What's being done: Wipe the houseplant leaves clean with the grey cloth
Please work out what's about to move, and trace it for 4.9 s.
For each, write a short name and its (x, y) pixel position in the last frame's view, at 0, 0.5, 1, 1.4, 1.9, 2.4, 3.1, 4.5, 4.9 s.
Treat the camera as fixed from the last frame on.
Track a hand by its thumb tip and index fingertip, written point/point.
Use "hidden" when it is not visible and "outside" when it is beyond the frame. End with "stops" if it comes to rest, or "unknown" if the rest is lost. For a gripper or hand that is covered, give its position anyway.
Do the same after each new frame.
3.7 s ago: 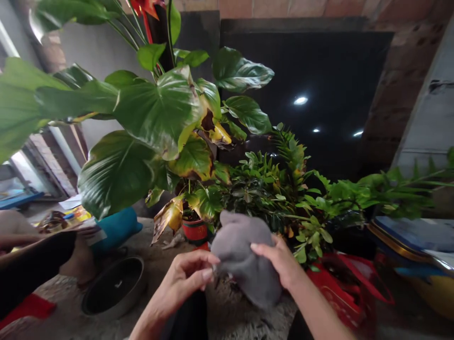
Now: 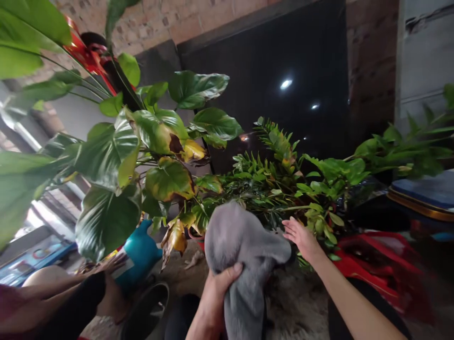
grey cloth: (243, 260) (265, 242) (261, 237) (265, 270) (265, 264) (261, 247) (276, 284) (221, 241) (206, 243)
left hand: (242, 260)/(235, 246) (261, 240)/(257, 224) (263, 234)/(257, 221) (264, 259)/(262, 251) (264, 248)/(263, 241) (262, 240)/(258, 232) (266, 276)/(265, 259) (219, 246)/(218, 239) (208, 246)/(210, 243)

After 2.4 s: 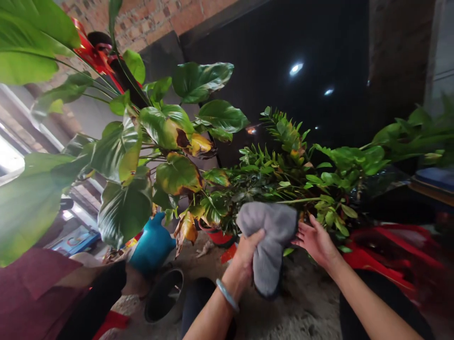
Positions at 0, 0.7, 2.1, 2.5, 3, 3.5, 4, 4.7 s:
grey cloth: (268, 238) (283, 272) (229, 232) (215, 233) (216, 232) (221, 248) (243, 260) (255, 212)
left hand: (269, 231)/(265, 224) (273, 264)/(272, 249) (227, 237)/(226, 230) (217, 236)/(219, 234) (217, 233)/(215, 230) (223, 245)/(221, 242) (240, 258)/(241, 252) (259, 218)/(254, 210)

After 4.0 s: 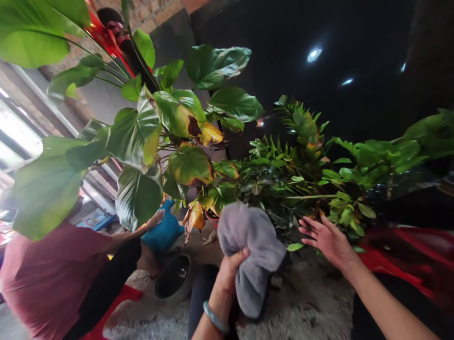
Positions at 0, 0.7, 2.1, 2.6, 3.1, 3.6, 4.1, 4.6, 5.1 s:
grey cloth: (251, 251) (265, 205) (279, 277) (264, 241) (265, 218) (271, 212) (263, 219) (272, 226) (259, 247)
left hand: (249, 249)/(249, 243) (270, 212)/(264, 203) (281, 268)/(279, 255) (269, 241)/(267, 231) (271, 218)/(268, 209) (273, 213)/(272, 211) (265, 219)/(265, 215) (276, 229)/(272, 218) (258, 254)/(259, 240)
right hand: (319, 218)/(304, 218) (321, 216)/(304, 218) (279, 259)/(275, 262) (304, 213)/(302, 210) (306, 209)/(300, 209) (314, 214)/(301, 217) (311, 217)/(296, 223) (312, 220)/(300, 224) (312, 222)/(300, 223)

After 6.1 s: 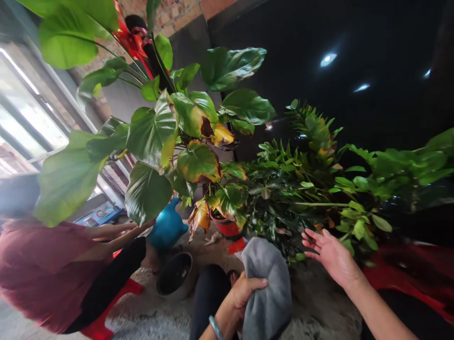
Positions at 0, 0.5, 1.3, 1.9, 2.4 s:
grey cloth: (267, 286) (272, 274) (292, 197) (295, 201) (294, 211)
left hand: (266, 280)/(267, 269) (271, 272)/(272, 253) (298, 202)/(293, 198) (300, 203)/(295, 198) (297, 214)/(293, 206)

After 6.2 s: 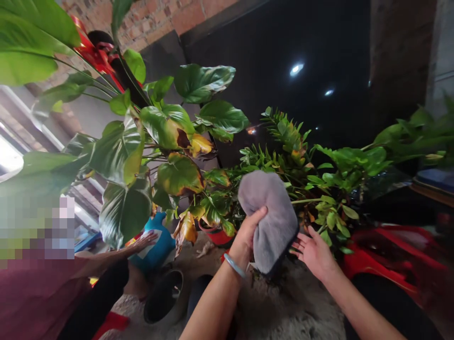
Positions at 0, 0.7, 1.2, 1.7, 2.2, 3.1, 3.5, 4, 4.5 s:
grey cloth: (270, 216) (274, 210) (276, 215) (270, 215) (265, 239) (266, 276) (228, 225) (211, 214) hidden
left hand: (270, 212)/(273, 212) (277, 208)/(277, 208) (278, 214)/(276, 211) (273, 218)/(269, 209) (264, 235)/(263, 228) (264, 260)/(261, 251) (231, 223)/(229, 221) (214, 212)/(218, 213) unknown

